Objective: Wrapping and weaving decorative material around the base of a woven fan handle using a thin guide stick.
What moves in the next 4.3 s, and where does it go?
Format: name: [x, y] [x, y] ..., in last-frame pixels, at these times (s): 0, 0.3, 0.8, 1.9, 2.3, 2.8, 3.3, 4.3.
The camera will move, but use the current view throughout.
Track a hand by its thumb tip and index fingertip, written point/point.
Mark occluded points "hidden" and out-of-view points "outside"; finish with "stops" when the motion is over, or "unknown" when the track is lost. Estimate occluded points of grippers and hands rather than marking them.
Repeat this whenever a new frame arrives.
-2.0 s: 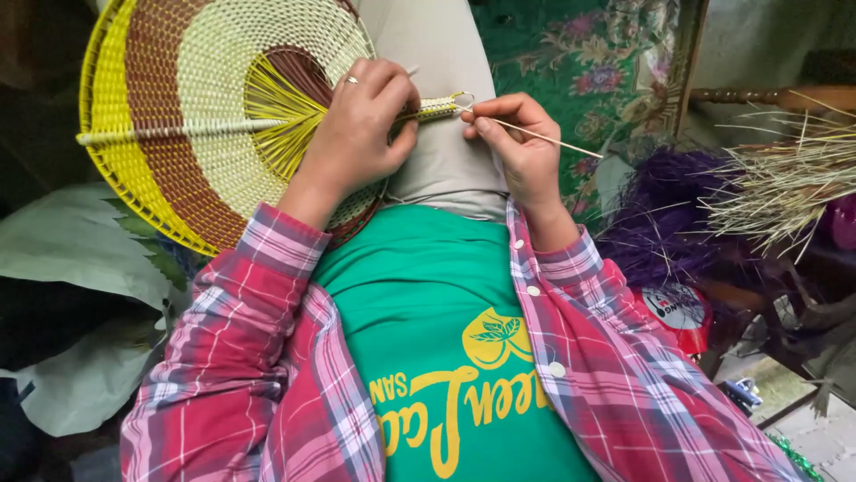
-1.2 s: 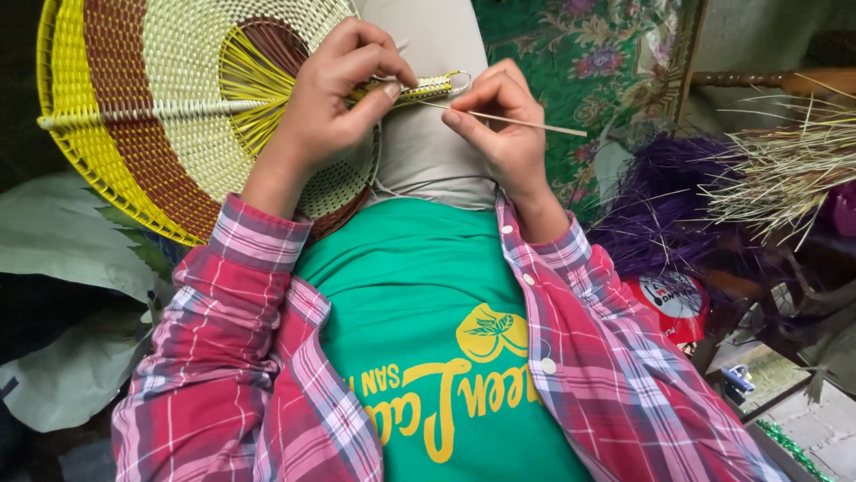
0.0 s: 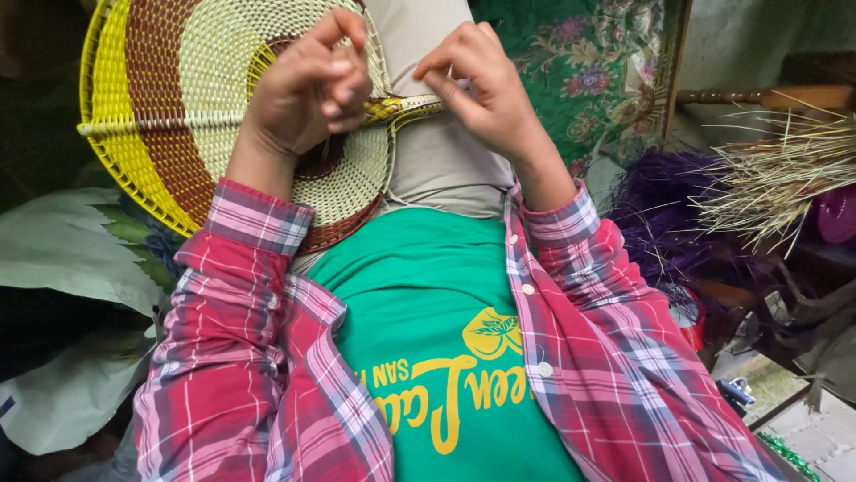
thin pale guide stick: [387, 44] [346, 18] [338, 22] hidden hidden hidden hidden hidden
left hand: [350, 68]/[358, 41] [327, 42]/[342, 13] [340, 49]/[351, 35] [402, 113]/[387, 120] [402, 111]/[389, 119] [406, 105]/[398, 114] [406, 109]/[398, 115] [404, 113]/[395, 127]
right hand: [425, 71]/[417, 79] [388, 127]/[397, 113] [399, 123]/[421, 120] [444, 116]/[458, 115] stops

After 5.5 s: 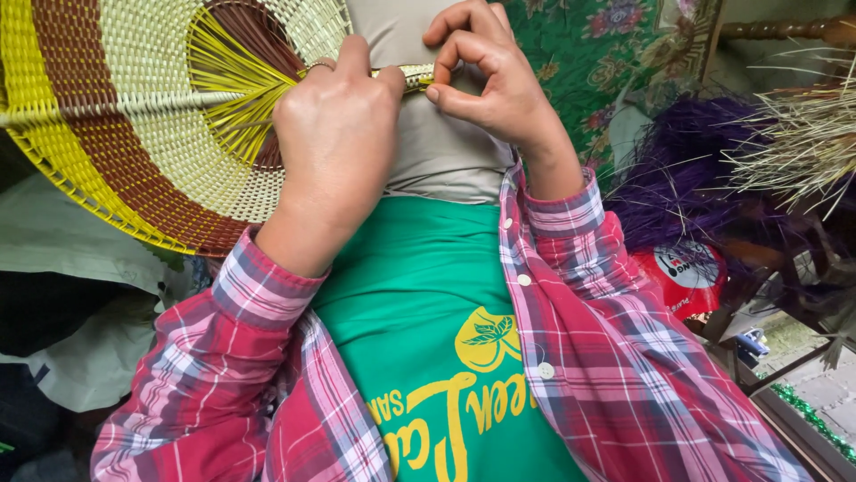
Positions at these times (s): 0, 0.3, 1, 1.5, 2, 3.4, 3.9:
left hand: [382, 91]/[376, 103] [377, 89]/[370, 95] [373, 82]/[368, 91] [379, 88]/[354, 70] stops

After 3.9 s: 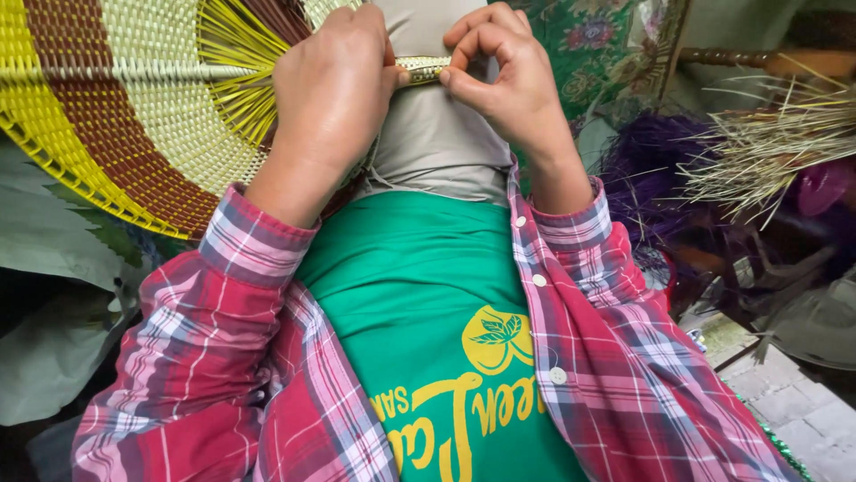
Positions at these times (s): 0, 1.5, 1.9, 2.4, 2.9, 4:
right hand: [442, 74]/[456, 76] [413, 76]/[428, 75] [416, 77]/[425, 85] [428, 94]/[420, 77] [438, 87]/[448, 84] [433, 85]/[441, 86]

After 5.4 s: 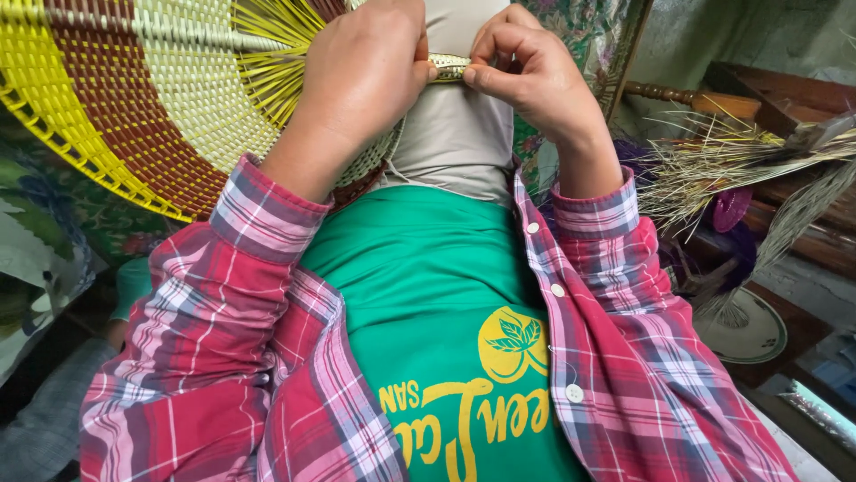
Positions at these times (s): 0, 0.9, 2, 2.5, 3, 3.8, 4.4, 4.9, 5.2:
thin pale guide stick: hidden hidden [430, 18] [432, 19] hidden hidden [447, 62] stops
left hand: [435, 69]/[413, 54] [430, 68]/[410, 57] [428, 63]/[409, 53] [434, 62]/[409, 40] [434, 72]/[440, 52] [442, 64]/[433, 55] [418, 70]/[416, 57] stops
right hand: [461, 72]/[477, 74] [468, 69]/[479, 67] [466, 69]/[464, 47] [454, 54]/[459, 56] [477, 40]/[488, 18] [469, 66]/[478, 64] [465, 69]/[470, 57] [460, 67]/[467, 57] [458, 66]/[468, 59]

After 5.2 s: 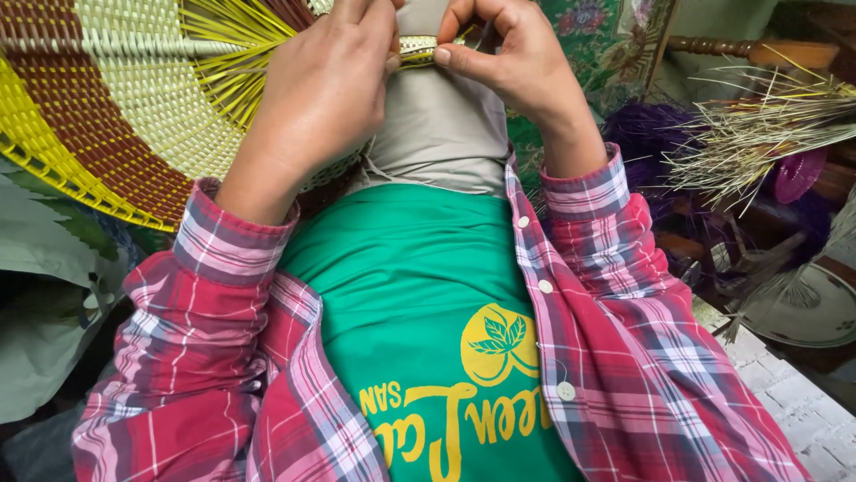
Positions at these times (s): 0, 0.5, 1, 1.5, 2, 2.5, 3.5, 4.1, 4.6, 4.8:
thin pale guide stick: [415, 52] [414, 53] [415, 53] hidden hidden hidden hidden hidden [399, 53] [390, 54]
left hand: [383, 59]/[383, 45] [377, 61]/[385, 32] [382, 60]/[384, 34] [405, 66]/[402, 55] [393, 53]/[393, 41] [394, 58]/[388, 53] [385, 55]/[389, 48] [384, 52]/[386, 46] [381, 57]/[381, 49] [392, 56]/[388, 43]
right hand: [433, 52]/[443, 43] [447, 55]/[443, 42] [441, 55]/[440, 40] [414, 55]/[414, 50] [446, 55]/[452, 51] [445, 62]/[454, 55] [442, 55]/[450, 51] [443, 53]/[453, 53] [436, 55]/[457, 56] [428, 52]/[457, 50]

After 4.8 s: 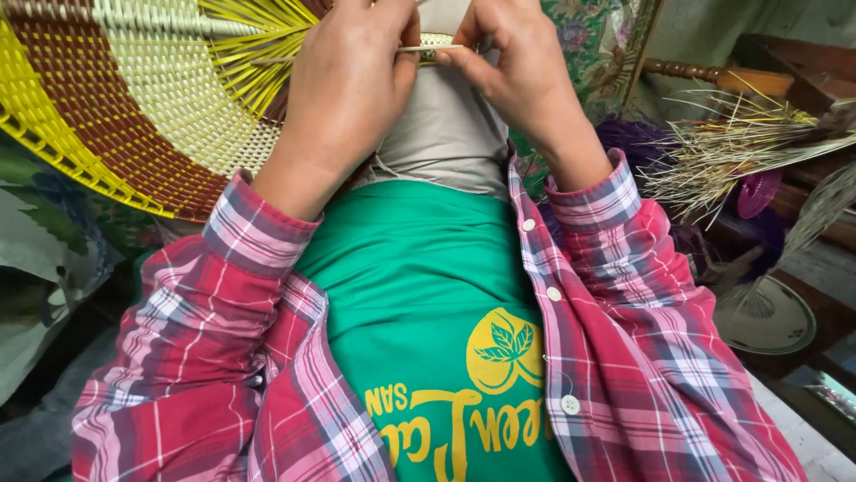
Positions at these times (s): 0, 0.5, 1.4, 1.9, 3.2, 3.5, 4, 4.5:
thin pale guide stick: [404, 50] [436, 28] hidden hidden hidden hidden hidden hidden
left hand: [407, 51]/[406, 38] [443, 51]/[418, 40] [384, 42]/[379, 32] [417, 54]/[389, 50] [400, 34]/[390, 43] [390, 34]/[379, 45] [390, 32]/[377, 43] [394, 39]/[380, 51]
right hand: [440, 51]/[468, 51] [454, 53]/[474, 56] [454, 57]/[464, 54] [444, 50]/[443, 37] [478, 34]/[485, 43] [472, 41]/[480, 50] [485, 47]/[484, 51] [487, 53]/[485, 54]

